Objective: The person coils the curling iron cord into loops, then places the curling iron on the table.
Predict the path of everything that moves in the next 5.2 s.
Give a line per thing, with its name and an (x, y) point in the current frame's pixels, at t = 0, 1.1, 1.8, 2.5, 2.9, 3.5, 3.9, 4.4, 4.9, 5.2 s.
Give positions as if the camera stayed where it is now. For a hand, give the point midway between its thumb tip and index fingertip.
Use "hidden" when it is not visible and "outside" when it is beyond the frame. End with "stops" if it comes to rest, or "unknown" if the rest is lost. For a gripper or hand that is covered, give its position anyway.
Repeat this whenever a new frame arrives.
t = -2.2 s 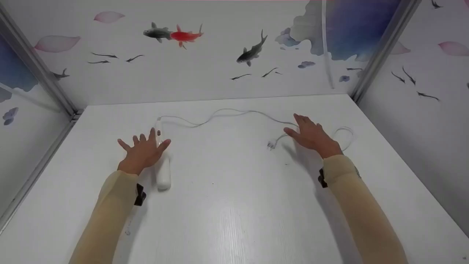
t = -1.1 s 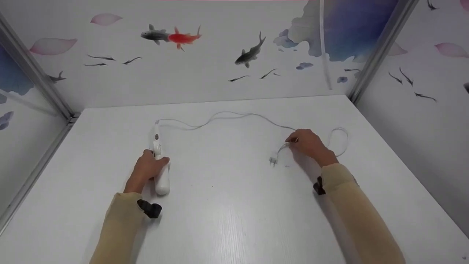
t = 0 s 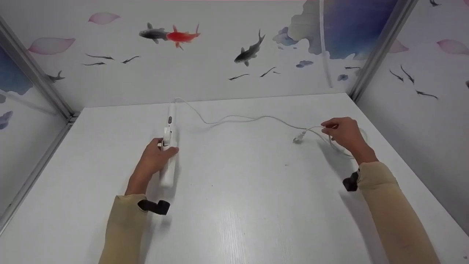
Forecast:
white curling iron with cord: (169, 144) (177, 144) (173, 137) (177, 140) (181, 142) (185, 143) (184, 141) (193, 155) (201, 163) (202, 158)
left hand: (175, 144) (187, 144) (182, 135) (189, 137) (194, 142) (198, 142) (195, 138) (203, 156) (209, 165) (211, 161)
right hand: (325, 129) (350, 135) (348, 138) (301, 117) (271, 122) (242, 143) (242, 137) (235, 155) (242, 144) (239, 140)

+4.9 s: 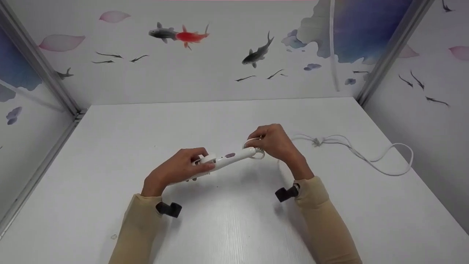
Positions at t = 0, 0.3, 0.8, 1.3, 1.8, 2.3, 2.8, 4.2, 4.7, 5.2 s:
white curling iron with cord: (208, 164) (209, 159) (201, 150) (204, 153) (213, 165) (214, 163) (207, 152) (213, 163) (214, 162) (210, 153)
left hand: (215, 166) (217, 162) (210, 148) (215, 155) (224, 168) (224, 165) (215, 154) (223, 169) (224, 165) (219, 154)
right hand: (249, 146) (246, 142) (246, 144) (255, 158) (256, 149) (253, 146) (249, 150) (257, 141) (253, 140) (245, 135)

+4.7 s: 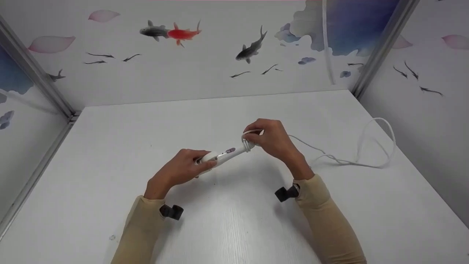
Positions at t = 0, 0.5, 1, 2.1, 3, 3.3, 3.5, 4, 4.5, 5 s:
white curling iron with cord: (210, 159) (206, 151) (202, 147) (207, 151) (213, 156) (208, 148) (205, 144) (195, 137) (201, 138) (216, 157)
left hand: (220, 162) (215, 152) (211, 147) (217, 153) (223, 158) (217, 149) (214, 144) (203, 134) (210, 137) (227, 157)
right hand: (248, 137) (240, 132) (240, 136) (251, 140) (248, 135) (242, 131) (242, 130) (246, 141) (257, 138) (262, 132)

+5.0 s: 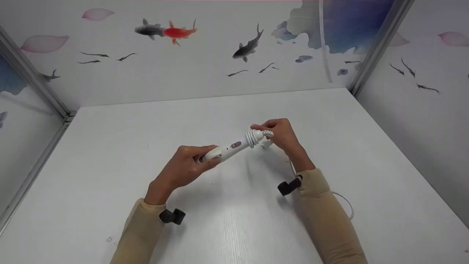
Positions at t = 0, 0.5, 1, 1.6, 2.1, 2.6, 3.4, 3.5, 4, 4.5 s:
white curling iron with cord: (213, 156) (221, 165) (211, 151) (199, 142) (199, 141) (195, 138) (213, 157) (214, 158) (220, 166) (213, 154)
left hand: (224, 157) (231, 167) (220, 152) (208, 142) (207, 140) (206, 137) (224, 158) (225, 161) (230, 169) (221, 154)
right hand: (259, 131) (255, 128) (243, 131) (242, 132) (242, 142) (246, 142) (256, 131) (255, 130) (252, 135) (245, 134)

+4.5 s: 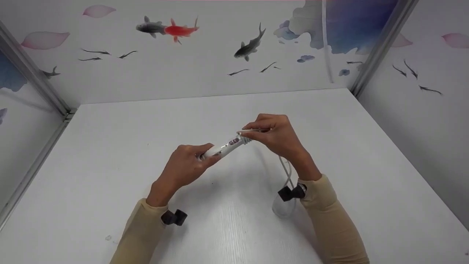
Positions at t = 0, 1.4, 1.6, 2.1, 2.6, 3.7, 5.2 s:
white curling iron with cord: (213, 153) (198, 137) (200, 138) (208, 144) (210, 150) (211, 165) (203, 139)
left hand: (222, 154) (208, 138) (211, 139) (217, 145) (220, 152) (218, 172) (210, 139)
right hand: (246, 134) (243, 141) (242, 143) (243, 142) (250, 133) (250, 146) (239, 132)

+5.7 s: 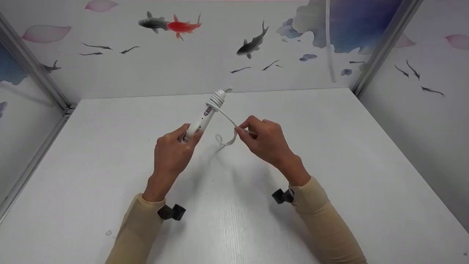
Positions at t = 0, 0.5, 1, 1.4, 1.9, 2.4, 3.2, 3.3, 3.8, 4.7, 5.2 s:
white curling iron with cord: (193, 131) (176, 123) (158, 117) (166, 118) (184, 125) (176, 120) (198, 131) (201, 133) (217, 145) (207, 139) (204, 137)
left hand: (202, 130) (184, 121) (167, 115) (176, 117) (193, 124) (185, 119) (207, 131) (210, 133) (224, 146) (216, 141) (212, 138)
right hand: (242, 133) (263, 165) (307, 162) (323, 144) (325, 143) (328, 142) (258, 108) (251, 114) (249, 125) (248, 134) (248, 140)

